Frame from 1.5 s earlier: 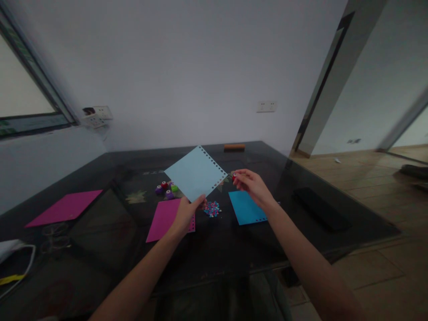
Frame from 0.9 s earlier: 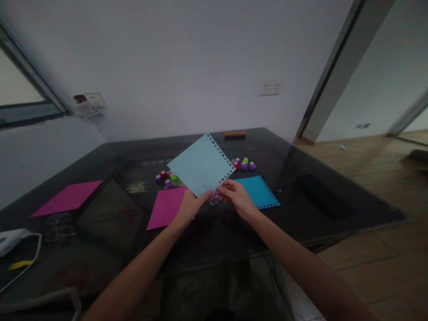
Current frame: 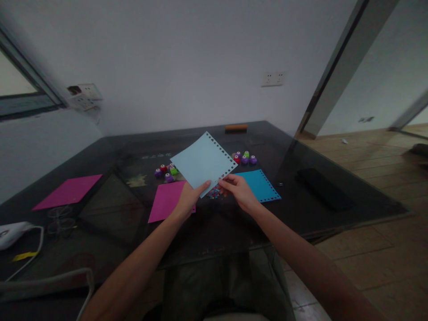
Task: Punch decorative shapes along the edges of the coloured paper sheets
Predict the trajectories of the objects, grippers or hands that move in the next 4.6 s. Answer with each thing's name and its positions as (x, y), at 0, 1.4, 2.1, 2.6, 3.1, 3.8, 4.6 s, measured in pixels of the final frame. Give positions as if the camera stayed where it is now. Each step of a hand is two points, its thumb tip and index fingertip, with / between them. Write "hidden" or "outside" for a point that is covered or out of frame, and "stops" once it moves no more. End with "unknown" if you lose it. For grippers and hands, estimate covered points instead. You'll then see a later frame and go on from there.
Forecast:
light blue paper sheet: (204, 163) (216, 174) (214, 172) (214, 169) (217, 174) (230, 158) (227, 164)
left hand: (210, 181)/(205, 173) (209, 185)/(209, 187) (208, 185)/(209, 188) (210, 184)/(210, 188) (210, 182)/(209, 186) (213, 185)/(212, 186) (202, 171)/(208, 174)
right hand: (218, 181)/(220, 184) (212, 185)/(215, 187) (211, 185)/(215, 188) (212, 184)/(216, 188) (212, 183)/(215, 186) (232, 165)/(234, 168) (228, 168)/(231, 171)

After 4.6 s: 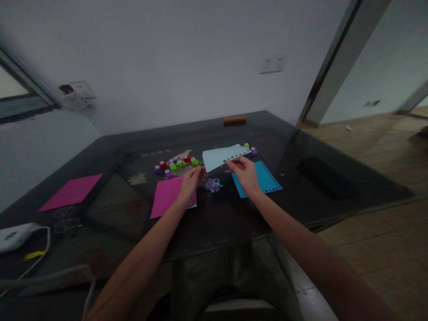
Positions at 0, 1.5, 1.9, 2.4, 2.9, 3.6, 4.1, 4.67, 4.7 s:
light blue paper sheet: (225, 157) (210, 155) (209, 154) (214, 150) (215, 150) (226, 147) (256, 167) (256, 176) (256, 176)
left hand: (201, 166)/(207, 169) (212, 178)/(209, 175) (211, 177)/(209, 175) (205, 170)/(208, 172) (204, 170)/(206, 169) (208, 167)/(202, 154) (228, 184)/(231, 173) (239, 191)/(240, 182) (239, 191)/(240, 181)
right hand: (226, 161)/(229, 164) (226, 164)/(225, 163) (228, 162)/(231, 164) (233, 158)/(233, 161) (232, 161)/(234, 156) (246, 154)/(247, 150) (272, 169)/(273, 159) (270, 175)/(269, 164) (270, 175)/(269, 164)

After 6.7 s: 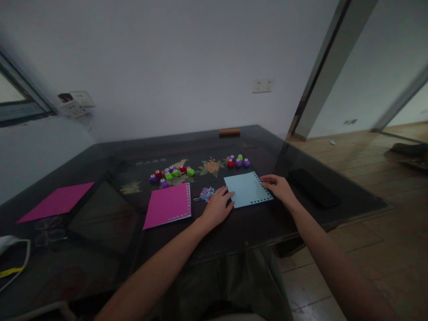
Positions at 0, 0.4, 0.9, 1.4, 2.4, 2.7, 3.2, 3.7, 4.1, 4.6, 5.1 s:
pink paper sheet with punched edges: (169, 205) (169, 205) (169, 205) (169, 205) (165, 206) (165, 205) (162, 203) (166, 190) (171, 179) (195, 165) (204, 169)
left hand: (233, 202)/(235, 193) (233, 202)/(235, 191) (186, 178)/(191, 176) (156, 185)/(159, 183) (162, 199)/(161, 190) (162, 199)/(161, 190) (160, 189)/(156, 181) (164, 183)/(165, 181) (174, 189)/(175, 194) (195, 178)/(194, 188) (200, 183)/(198, 188)
right hand: (263, 184)/(260, 180) (263, 184)/(261, 180) (257, 177)/(254, 174) (192, 165)/(188, 164) (177, 195)/(178, 184) (180, 191)/(178, 183) (178, 184)/(179, 183) (185, 173)/(186, 171) (190, 163)/(192, 162) (216, 175)/(217, 176) (221, 178)/(221, 177)

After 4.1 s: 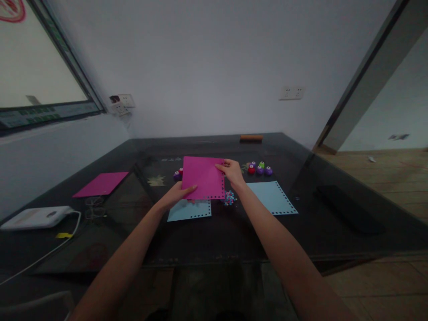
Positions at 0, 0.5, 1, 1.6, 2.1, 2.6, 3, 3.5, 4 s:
pink paper sheet with punched edges: (203, 177) (226, 168) (232, 172) (234, 176) (236, 174) (237, 173) (240, 171) stops
left hand: (197, 187)/(197, 192) (219, 179)/(216, 189) (222, 184)/(219, 189) (224, 187)/(220, 193) (211, 176)/(213, 181) (188, 178)/(185, 175) (186, 177)/(185, 173) (186, 172)/(189, 169) (187, 171)/(189, 168)
right hand: (215, 165)/(216, 163) (240, 179)/(241, 180) (244, 182)/(244, 182) (240, 188)/(239, 186) (241, 186)/(240, 185) (241, 185)/(241, 183) (243, 182)/(242, 179) stops

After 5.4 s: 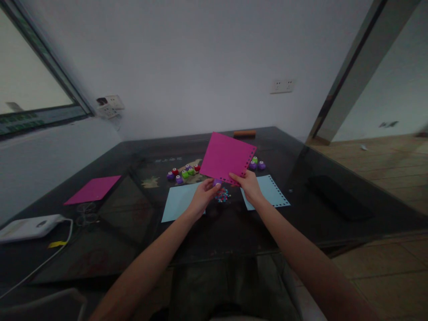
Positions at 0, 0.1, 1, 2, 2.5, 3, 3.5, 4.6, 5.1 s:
right hand: (230, 174)/(231, 171) (229, 174)/(230, 171) (231, 173)/(232, 169) (224, 177)/(226, 175) stops

